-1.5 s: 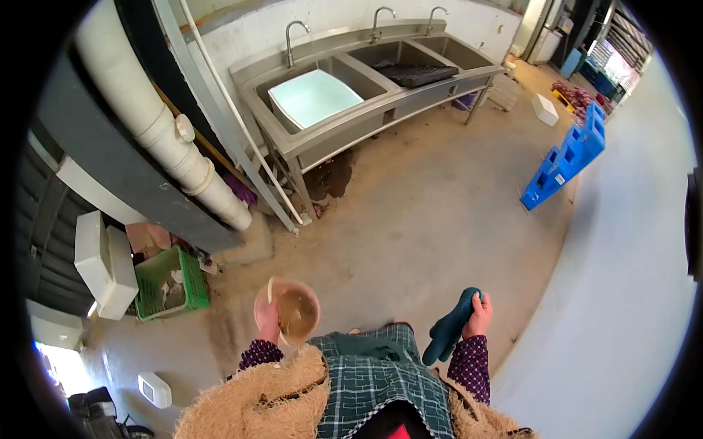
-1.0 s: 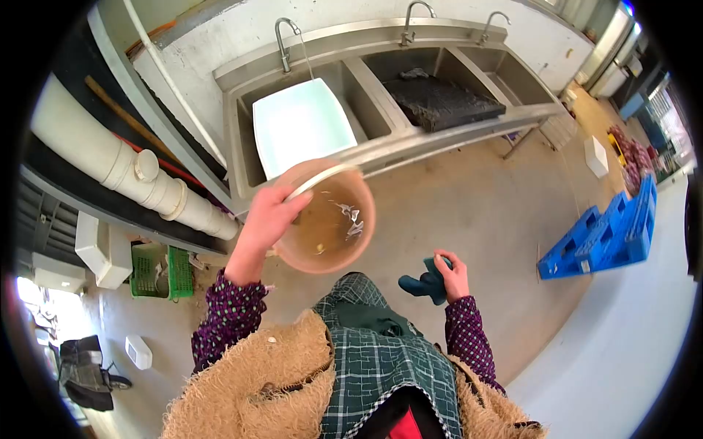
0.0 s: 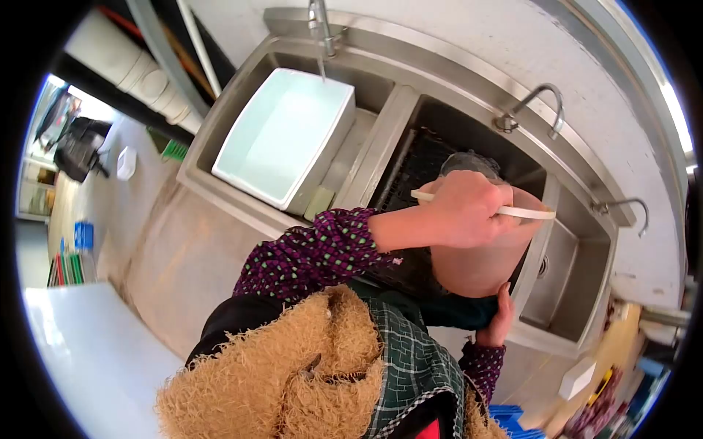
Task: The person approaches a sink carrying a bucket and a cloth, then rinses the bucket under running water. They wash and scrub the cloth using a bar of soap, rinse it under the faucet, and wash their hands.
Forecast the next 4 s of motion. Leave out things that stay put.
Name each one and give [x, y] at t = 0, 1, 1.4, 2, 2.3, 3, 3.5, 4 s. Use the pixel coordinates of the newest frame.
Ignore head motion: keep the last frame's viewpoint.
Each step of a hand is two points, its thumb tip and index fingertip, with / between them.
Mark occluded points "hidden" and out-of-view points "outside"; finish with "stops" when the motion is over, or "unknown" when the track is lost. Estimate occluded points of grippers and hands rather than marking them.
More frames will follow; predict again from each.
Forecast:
pink plastic bucket: [481, 239] [449, 155] [445, 151] [431, 76] [338, 65] [261, 111] [247, 102] [245, 120]
teal cloth: [459, 312] [474, 237] stops
steel wool scourer: [470, 164] [488, 164] [491, 170] [496, 176] stops
left hand: [501, 215]/[492, 208] [394, 120]/[395, 131] [410, 124]/[408, 131] [446, 119]/[425, 116] [365, 91]/[339, 96] [274, 105]/[274, 89] [276, 128]/[277, 128] [248, 144]/[250, 138]
right hand: [504, 281]/[489, 273] [491, 182]/[499, 175] [485, 177]/[488, 171] [482, 180]/[468, 161] [378, 129]/[371, 114] [317, 142]/[315, 137] [392, 191]/[374, 185] [393, 192]/[373, 193]

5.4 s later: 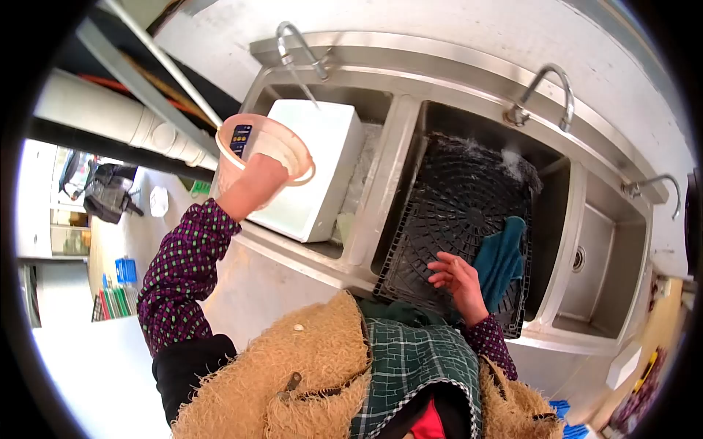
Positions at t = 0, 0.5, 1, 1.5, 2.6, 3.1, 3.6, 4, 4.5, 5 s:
pink plastic bucket: [261, 157] [272, 163] [274, 159] [391, 120] [409, 100] [412, 102] [413, 102] [413, 105] [424, 101] [464, 151]
left hand: [276, 180]/[274, 182] [294, 186]/[291, 185] [262, 185]/[263, 176] [367, 168]/[370, 163] [318, 88]/[316, 95] [341, 53]/[337, 53] [399, 63]/[399, 53] [406, 96]/[400, 99] [434, 123]/[436, 119] [503, 256]/[516, 243]
right hand: [456, 259]/[440, 254] [452, 250]/[437, 246] [459, 245]/[442, 246] [462, 250]/[446, 251] [439, 131]/[437, 136] [444, 133]/[443, 140] [448, 133]/[443, 140] [492, 145]/[461, 149] [520, 117]/[486, 113] [496, 103]/[488, 110]

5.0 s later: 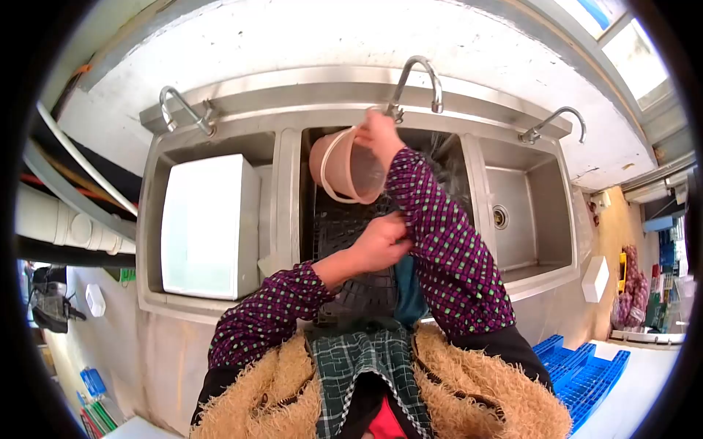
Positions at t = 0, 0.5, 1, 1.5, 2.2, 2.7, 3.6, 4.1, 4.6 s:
pink plastic bucket: [349, 166] [347, 164] [351, 168] [365, 191] [371, 179] [368, 179] [367, 186] [366, 182] [373, 185]
teal cloth: [409, 288] [409, 288] [403, 245] [347, 173] [349, 157] [344, 168] [367, 188] [365, 168] [362, 152]
left hand: [413, 250]/[421, 234] [432, 282]/[422, 277] [342, 169]/[320, 150] [328, 175]/[325, 163] [331, 172]/[326, 159] [329, 178]/[320, 166] [326, 184]/[318, 171] [327, 183]/[320, 170] [333, 190]/[326, 178]
right hand: [367, 111]/[362, 120] [387, 195]/[382, 186] [403, 241]/[412, 242] [361, 191]/[354, 170] [356, 169]/[350, 165] [345, 195]/[345, 191] [374, 205]/[375, 198] [363, 195]/[364, 190] [361, 161]/[356, 164]

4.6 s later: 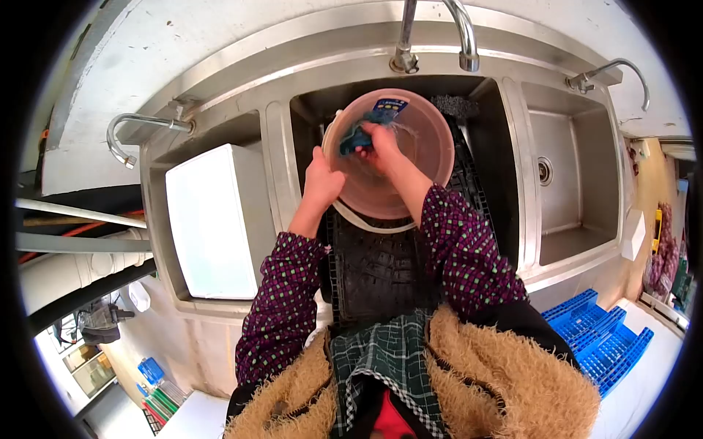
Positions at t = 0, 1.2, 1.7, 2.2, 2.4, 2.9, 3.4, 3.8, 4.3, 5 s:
pink plastic bucket: [389, 156] [395, 176] [375, 177] [271, 78] [231, 39] [354, 160] [356, 156] [368, 164] [387, 155] [395, 161]
teal cloth: [360, 134] [372, 163] [396, 208] [489, 156] [492, 137] [404, 116] [404, 124] [423, 136] hidden hidden
curved chrome faucet: [434, 13] [434, 13] [434, 13] [434, 13] [434, 13] [407, 4] [403, 24] stops
left hand: [337, 174]/[327, 158] [337, 171]/[329, 162] [316, 170]/[314, 151] [231, 118]/[250, 88] [190, 109]/[212, 75] [294, 162]/[289, 144] [308, 169]/[301, 159] [315, 172]/[308, 163] [328, 173]/[320, 157] [339, 172]/[325, 157]
right hand: [369, 126]/[365, 130] [376, 159]/[379, 153] [398, 200]/[394, 195] [486, 123]/[488, 134] [493, 108]/[499, 100] [414, 74]/[406, 49] [399, 91]/[389, 73] [441, 133]/[438, 132] [430, 189]/[433, 180] [429, 187]/[431, 178]

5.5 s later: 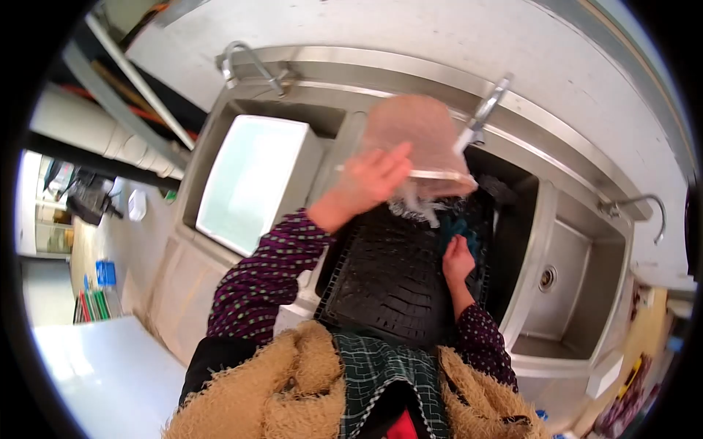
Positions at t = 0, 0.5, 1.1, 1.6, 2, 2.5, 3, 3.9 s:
pink plastic bucket: [415, 148] [446, 191] [467, 189] [454, 208] [398, 136] [360, 113] [357, 117] [354, 116]
teal cloth: [456, 233] hidden hidden hidden hidden [455, 227] [400, 209] [395, 205]
left hand: [393, 176]/[403, 165] [403, 176]/[397, 165] [419, 182]/[409, 175] [419, 186]/[414, 175] [399, 173]/[400, 163] [308, 119]/[303, 107] [312, 113]/[304, 112] [405, 219]/[400, 217]
right hand: [455, 239]/[457, 236] [452, 242]/[455, 242] [456, 240]/[462, 237] [456, 244]/[461, 238] [456, 237]/[459, 234] [452, 227]/[458, 230] [404, 227]/[403, 221] [403, 225]/[409, 219]

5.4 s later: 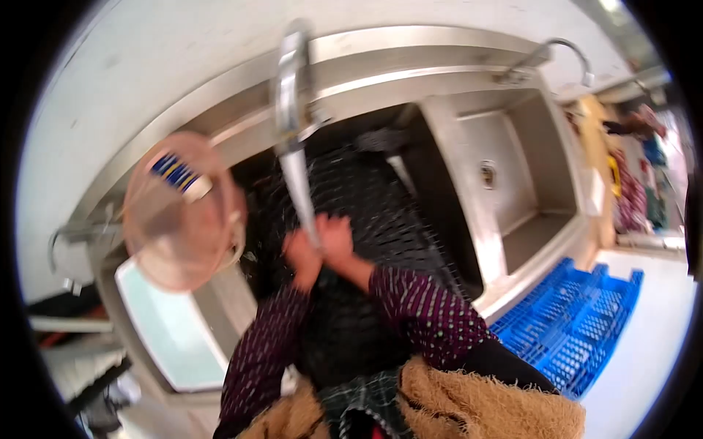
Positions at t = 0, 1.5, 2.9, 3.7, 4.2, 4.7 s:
teal cloth: hidden [306, 265] [326, 305] [320, 282] [322, 285] [315, 280]
left hand: [312, 237]/[309, 238] [313, 271]/[302, 266] [296, 300]/[281, 292] [350, 302]/[308, 287] [355, 307]/[313, 294] [342, 305]/[310, 289]
right hand: [317, 237]/[321, 230] [312, 253]/[323, 250] [375, 250]/[360, 238] [299, 247]/[305, 238] [329, 292]/[337, 285] [309, 294]/[327, 288]

